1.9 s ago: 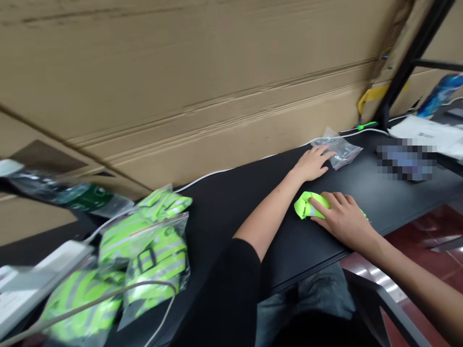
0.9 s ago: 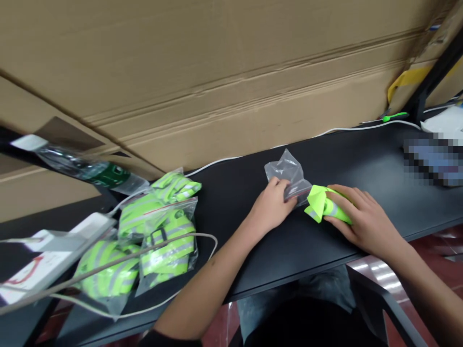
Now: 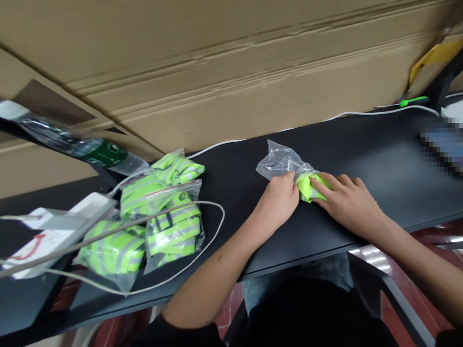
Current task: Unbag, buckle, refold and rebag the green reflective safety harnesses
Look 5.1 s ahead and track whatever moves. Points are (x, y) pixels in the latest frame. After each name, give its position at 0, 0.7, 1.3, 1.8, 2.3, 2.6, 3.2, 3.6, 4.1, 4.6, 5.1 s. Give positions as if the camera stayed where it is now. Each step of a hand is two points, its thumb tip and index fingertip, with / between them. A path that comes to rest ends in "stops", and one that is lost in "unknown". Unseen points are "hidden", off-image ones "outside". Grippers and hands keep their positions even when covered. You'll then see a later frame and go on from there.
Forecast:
green reflective safety harness: (315, 189) (314, 173) (312, 186) (306, 182) (311, 176) (301, 180) (306, 174) (306, 174) (306, 165) (312, 162) (302, 166)
clear zip bag: (283, 164) (284, 163) (286, 145) (286, 143) (300, 146) (294, 144) (306, 158) (308, 157) (312, 151) (319, 151) (302, 156)
left hand: (294, 185)/(301, 184) (304, 189)/(301, 172) (303, 176)/(304, 170) (305, 172)/(307, 171) (315, 177)/(314, 176) (305, 175)/(304, 177) (308, 183)/(301, 174) (308, 183)/(294, 175) (310, 191)/(290, 163) (306, 195)/(291, 158) (305, 176)/(298, 175)
right hand: (315, 197)/(312, 181) (314, 177)/(314, 164) (317, 184)/(325, 168) (312, 183)/(312, 170) (322, 175)/(337, 174) (328, 175)/(319, 169) (332, 173)/(325, 174) (321, 178)/(316, 173) (310, 179)/(298, 172) (302, 180)/(294, 179) (314, 179)/(309, 174)

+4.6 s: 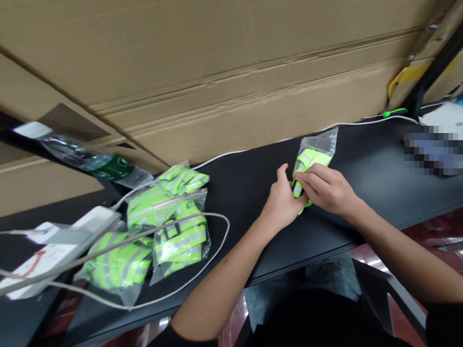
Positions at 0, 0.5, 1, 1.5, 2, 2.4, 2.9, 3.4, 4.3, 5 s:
green reflective safety harness: (310, 166) (301, 170) (294, 172) (300, 170) (298, 171) (311, 169) (301, 172) (307, 172) (300, 168) (300, 166)
clear zip bag: (315, 156) (301, 161) (295, 166) (301, 162) (299, 166) (315, 166) (301, 170) (306, 171) (299, 167) (300, 166)
left hand: (306, 197)/(291, 164) (304, 179)/(297, 180) (294, 174)/(286, 181) (303, 175)/(297, 179) (295, 173)/(292, 177) (311, 182)/(299, 174) (307, 182)/(286, 193) (303, 182)/(298, 197) (292, 185)/(295, 173) (266, 122)/(285, 140)
right hand: (302, 182)/(294, 183) (313, 181)/(308, 177) (311, 192)/(315, 205) (317, 184)/(315, 182) (310, 191)/(315, 205) (321, 188)/(320, 198) (313, 194)/(317, 197) (305, 196)/(322, 167) (304, 189)/(307, 178) (317, 126)/(308, 124)

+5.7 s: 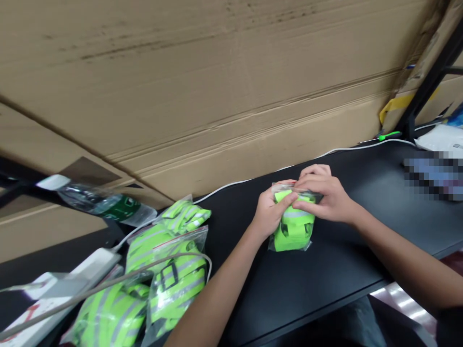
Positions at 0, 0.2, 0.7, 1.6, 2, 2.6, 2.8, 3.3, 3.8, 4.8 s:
green reflective safety harness: (294, 221) (294, 224) (297, 231) (296, 218) (290, 214) (292, 221) (292, 223) (293, 228) (292, 221) (286, 217)
clear zip bag: (293, 218) (293, 221) (296, 230) (295, 216) (291, 213) (292, 219) (292, 221) (293, 226) (292, 219) (287, 214)
left hand: (298, 192)/(296, 184) (296, 191)/(296, 186) (297, 192)/(300, 190) (293, 189)/(290, 184) (282, 182)/(281, 184) (290, 188)/(291, 188) (292, 189)/(292, 189) (295, 191)/(296, 188) (287, 188)/(289, 186) (275, 183)/(277, 183)
right hand: (294, 202)/(296, 196) (293, 204)/(299, 205) (296, 203)/(298, 203) (301, 185)/(304, 184) (301, 186)/(307, 192) (300, 200)/(296, 194) (299, 204)/(289, 193) (297, 212)/(291, 210) (292, 209)/(290, 192) (302, 187)/(308, 194)

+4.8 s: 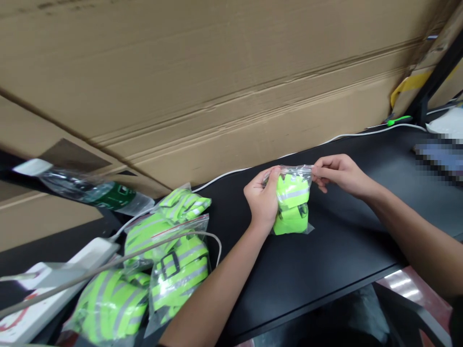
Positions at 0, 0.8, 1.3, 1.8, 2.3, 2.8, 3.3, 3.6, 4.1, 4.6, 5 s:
green reflective safety harness: (292, 203) (297, 203) (300, 205) (307, 209) (308, 205) (311, 211) (319, 224) (317, 226) (316, 226) (303, 217) (295, 213)
clear zip bag: (293, 200) (297, 200) (300, 202) (307, 207) (307, 202) (311, 208) (317, 221) (316, 222) (316, 223) (303, 215) (296, 212)
left hand: (279, 168)/(281, 168) (284, 167)/(287, 169) (289, 169)/(292, 171) (295, 172)/(297, 173) (286, 172)/(291, 177) (292, 175)/(296, 180) (314, 187)/(313, 189) (315, 188)/(314, 190) (327, 199)/(318, 199) (319, 224)/(313, 208) (276, 213)/(278, 191)
right hand: (310, 171)/(315, 180) (311, 168)/(314, 175) (310, 173)/(313, 179) (310, 178)/(313, 182) (313, 174)/(315, 177) (313, 179)/(314, 183) (312, 183)/(316, 188) (310, 185)/(314, 189) (308, 181)/(313, 188) (305, 171)/(315, 183) (301, 170)/(314, 183)

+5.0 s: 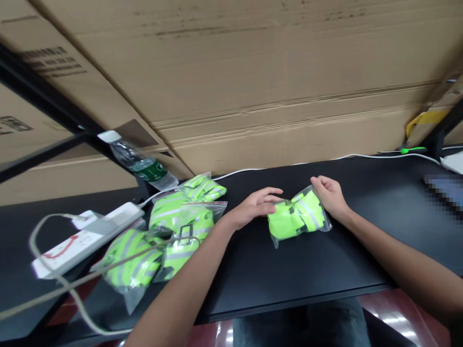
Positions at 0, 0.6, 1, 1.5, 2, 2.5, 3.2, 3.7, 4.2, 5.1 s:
green reflective safety harness: (297, 215) (287, 206) (346, 177) (381, 173) stops
clear zip bag: (299, 214) (287, 205) (345, 176) (383, 175) stops
green reflective safety harness: (188, 240) (188, 240) (188, 240) (197, 224) (265, 202) (279, 190) (285, 185) (277, 193) (288, 197) (297, 208)
clear zip bag: (190, 238) (190, 238) (190, 238) (201, 224) (269, 205) (284, 193) (285, 188) (279, 194) (289, 198) (298, 208)
left hand: (282, 210)/(286, 193) (285, 199)/(268, 179) (278, 196)/(272, 187) (221, 219)/(181, 213) (267, 215)/(283, 195) (302, 212)/(294, 198) (278, 194)/(281, 198) (299, 213)/(293, 201) (290, 208)/(286, 184) (294, 217)/(294, 195)
right hand: (310, 178)/(320, 191) (289, 221)/(283, 190) (338, 178)/(350, 169) (349, 159)/(360, 145) (293, 200)/(292, 196) (299, 191)/(304, 197) (294, 198)/(303, 203) (310, 190)/(305, 196) (300, 210)/(292, 184) (303, 216)/(292, 195)

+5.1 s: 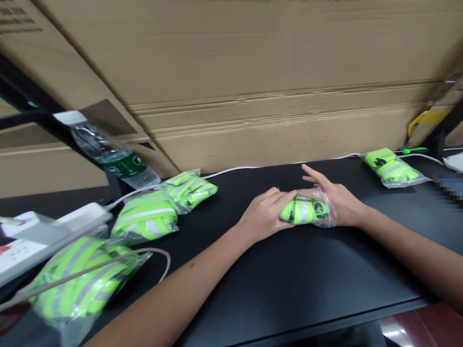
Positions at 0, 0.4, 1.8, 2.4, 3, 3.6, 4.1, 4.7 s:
green reflective safety harness: (303, 209) (312, 192) (293, 210) (297, 209) (298, 207) (294, 195) (298, 199) (299, 193)
clear zip bag: (305, 208) (284, 192) (327, 145) (362, 157) (359, 160) (375, 169) stops
left hand: (298, 220)/(299, 195) (275, 197)/(272, 192) (283, 193)/(291, 186) (290, 208)/(287, 191) (291, 209)/(285, 187) (277, 192)/(275, 188) (288, 217)/(287, 194) (285, 200)/(286, 201)
right hand: (309, 218)/(296, 194) (322, 195)/(310, 184) (332, 164)/(331, 163) (372, 162)/(381, 154) (345, 167)/(346, 149) (308, 213)/(303, 203) (307, 210)/(301, 192) (311, 200)/(309, 200)

